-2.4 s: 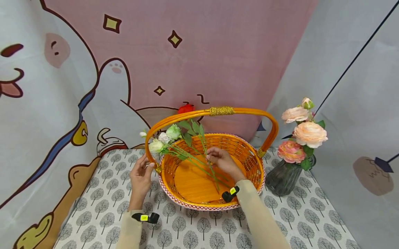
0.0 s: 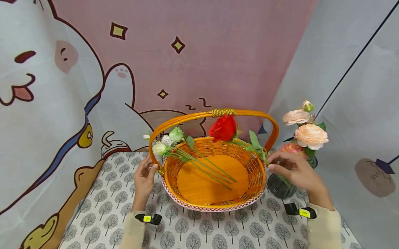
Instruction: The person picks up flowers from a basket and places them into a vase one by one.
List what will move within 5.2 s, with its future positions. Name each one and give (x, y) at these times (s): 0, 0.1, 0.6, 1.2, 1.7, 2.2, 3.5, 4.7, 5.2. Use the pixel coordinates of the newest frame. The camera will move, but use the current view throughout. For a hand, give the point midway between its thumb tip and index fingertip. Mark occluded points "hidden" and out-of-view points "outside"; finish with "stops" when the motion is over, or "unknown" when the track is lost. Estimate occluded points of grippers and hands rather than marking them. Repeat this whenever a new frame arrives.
red rose: (224, 129) (232, 121) (286, 73) (342, 47) (354, 47) (320, 62) (317, 78) (375, 78) (331, 89)
right hand: (274, 166) (278, 163) (299, 139) (315, 120) (316, 119) (307, 129) (307, 135) (341, 133) (314, 140)

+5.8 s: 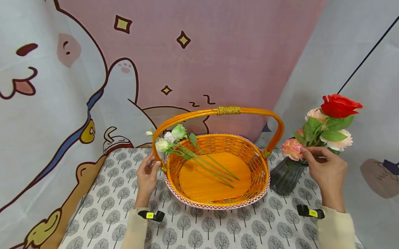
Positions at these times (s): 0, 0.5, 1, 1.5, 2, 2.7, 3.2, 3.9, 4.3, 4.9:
red rose: (340, 107) (334, 111) (335, 114) (339, 158) stops
right hand: (310, 149) (314, 154) (310, 152) (291, 153) (264, 154) (230, 153) (220, 152) (214, 152) stops

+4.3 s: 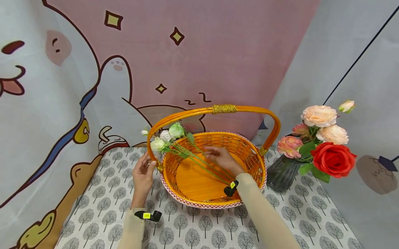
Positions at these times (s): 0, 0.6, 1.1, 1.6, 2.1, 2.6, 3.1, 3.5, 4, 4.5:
light green rose: (176, 130) (179, 130) (180, 128) (182, 127) (188, 125) (188, 138) (223, 109) (282, 87) (340, 62) (361, 41)
right hand: (209, 152) (210, 152) (213, 149) (213, 149) (217, 150) (229, 154) (253, 148) (292, 143) (327, 126) (343, 108)

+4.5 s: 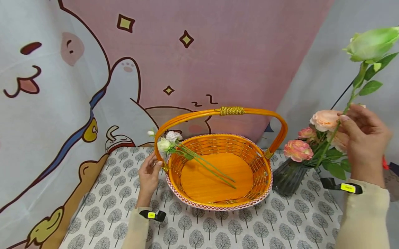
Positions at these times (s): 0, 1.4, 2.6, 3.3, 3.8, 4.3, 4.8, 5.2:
light green rose: (372, 45) (342, 79) (309, 105) (312, 130) stops
right hand: (352, 112) (329, 129) (314, 145) (317, 153) (319, 153) (310, 157) (280, 157) (260, 154)

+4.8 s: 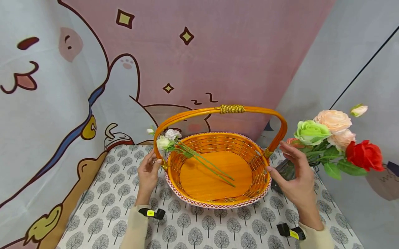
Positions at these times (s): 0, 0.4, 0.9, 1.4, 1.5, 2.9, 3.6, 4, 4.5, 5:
cream white rose: (163, 142) (163, 142) (163, 142) (163, 142) (163, 142) (163, 143) (162, 142) (174, 127) (185, 113) (187, 112)
right hand: (280, 156) (259, 153) (235, 149) (218, 148) (216, 148) (204, 160) (206, 164) (208, 158) (211, 153) (214, 147)

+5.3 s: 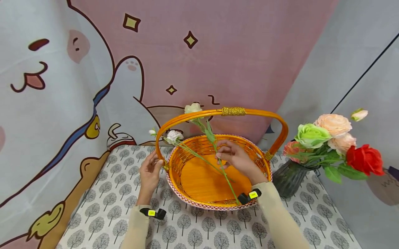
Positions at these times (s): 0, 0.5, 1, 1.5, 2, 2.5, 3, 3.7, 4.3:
cream white rose: (193, 110) (196, 125) (212, 130) (243, 124) (286, 96) (362, 59) (398, 54) (391, 100) (394, 82)
right hand: (220, 150) (238, 161) (260, 170) (288, 172) (301, 160) (315, 127) (342, 119) (368, 117) (357, 126)

